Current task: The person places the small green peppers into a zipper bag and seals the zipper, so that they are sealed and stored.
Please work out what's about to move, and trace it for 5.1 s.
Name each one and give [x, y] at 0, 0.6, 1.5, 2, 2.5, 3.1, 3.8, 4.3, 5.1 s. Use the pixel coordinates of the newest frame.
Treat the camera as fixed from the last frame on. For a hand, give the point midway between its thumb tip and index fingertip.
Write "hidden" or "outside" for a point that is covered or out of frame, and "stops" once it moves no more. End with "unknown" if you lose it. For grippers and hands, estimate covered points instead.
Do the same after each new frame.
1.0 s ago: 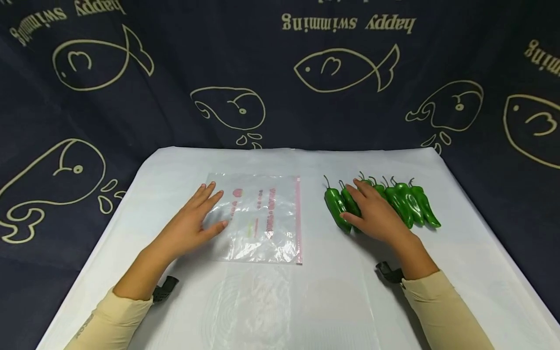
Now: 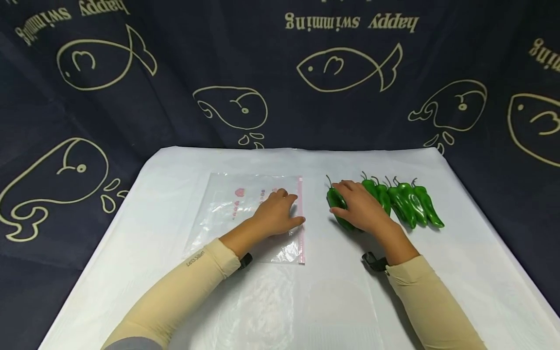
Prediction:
small green pepper: [338, 207] [338, 207] [339, 208] [337, 208] [333, 208] [332, 205] [331, 203] [329, 202] [306, 205]
left hand: [301, 210] [302, 210] [289, 212] [291, 212] [289, 212] [288, 205] [292, 207] [297, 206] [299, 206]
right hand: [333, 198] [332, 199] [337, 200] [334, 201] [330, 200] [329, 193] [329, 191] [327, 189] [305, 192]

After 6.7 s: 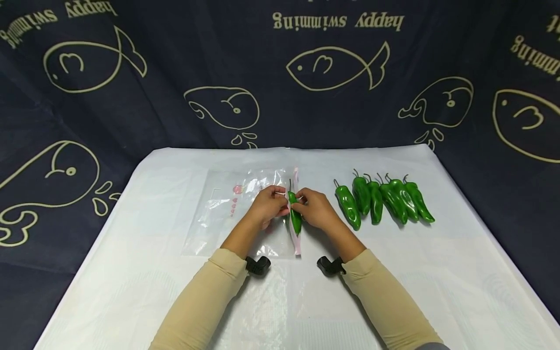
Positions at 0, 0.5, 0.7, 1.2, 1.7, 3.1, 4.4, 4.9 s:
small green pepper: [294, 212] [286, 214] [283, 214] stops
small green pepper: [348, 207] [348, 207] [348, 207] [348, 207] [348, 207] [348, 207] [346, 205] [339, 199]
left hand: [287, 197] [288, 197] [287, 195] [273, 197] [271, 199] [274, 198] stops
right hand: [294, 202] [294, 203] [293, 204] [293, 207] [294, 203] [344, 190] [343, 194] [336, 189]

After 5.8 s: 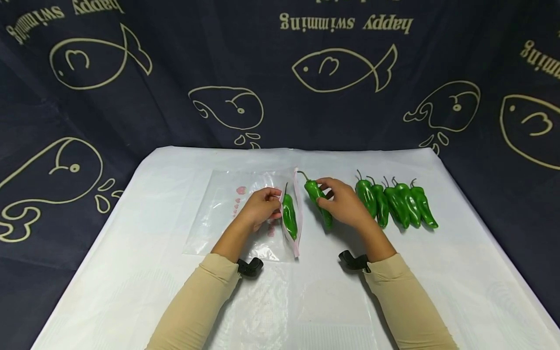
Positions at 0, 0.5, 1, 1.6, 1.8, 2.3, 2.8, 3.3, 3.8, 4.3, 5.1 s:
small green pepper: [318, 203] [311, 213] [302, 212] [295, 211] [294, 211] [291, 212] [293, 220] stops
right hand: [317, 191] [309, 199] [300, 196] [293, 200] [293, 200] [290, 203] [315, 194] [362, 183] [367, 185] [363, 187] [359, 190]

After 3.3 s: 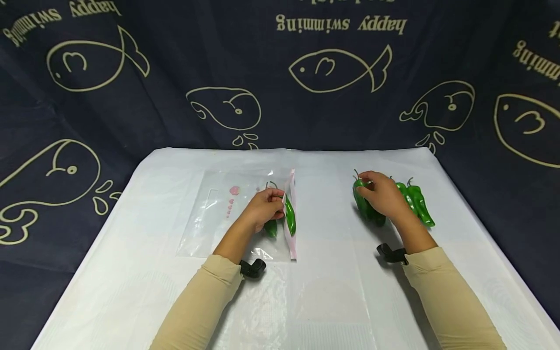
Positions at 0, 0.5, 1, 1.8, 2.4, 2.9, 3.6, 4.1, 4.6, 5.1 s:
small green pepper: [361, 199] [363, 200] [362, 201] [360, 204] [358, 205] [346, 206] [314, 210] [304, 214] [296, 214] [293, 214]
right hand: [359, 182] [364, 184] [360, 186] [357, 189] [353, 193] [342, 192] [312, 194] [301, 199] [293, 200] [290, 200]

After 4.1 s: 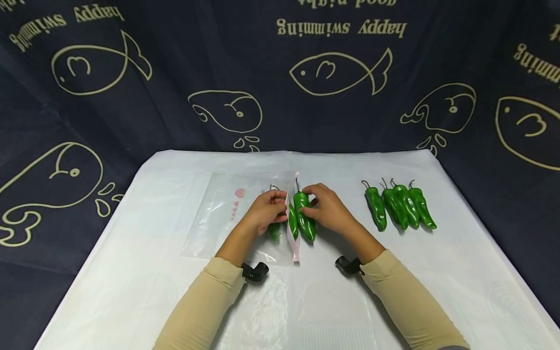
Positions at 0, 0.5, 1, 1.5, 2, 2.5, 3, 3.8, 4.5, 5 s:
small green pepper: [304, 216] [295, 217] [293, 217] [286, 219] [282, 223] stops
small green pepper: [376, 208] [376, 208] [376, 208] [376, 208] [376, 208] [376, 208] [374, 210] [372, 210] [371, 213] [345, 209]
right hand: [302, 201] [294, 203] [291, 203] [294, 205] [347, 184] [366, 189] [371, 193] [369, 196] [370, 197] [347, 193]

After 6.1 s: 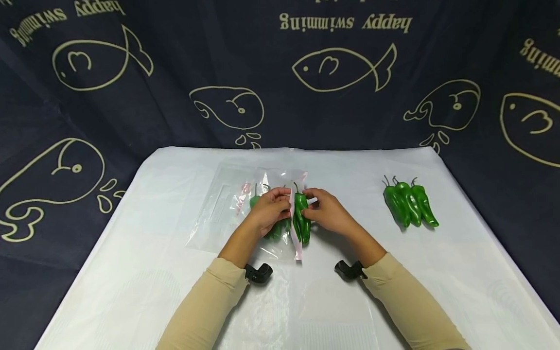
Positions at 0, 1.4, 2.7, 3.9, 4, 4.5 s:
small green pepper: [303, 217] [294, 214] [284, 222] stops
right hand: [303, 202] [298, 206] [307, 202] [387, 184] [390, 185] [390, 191]

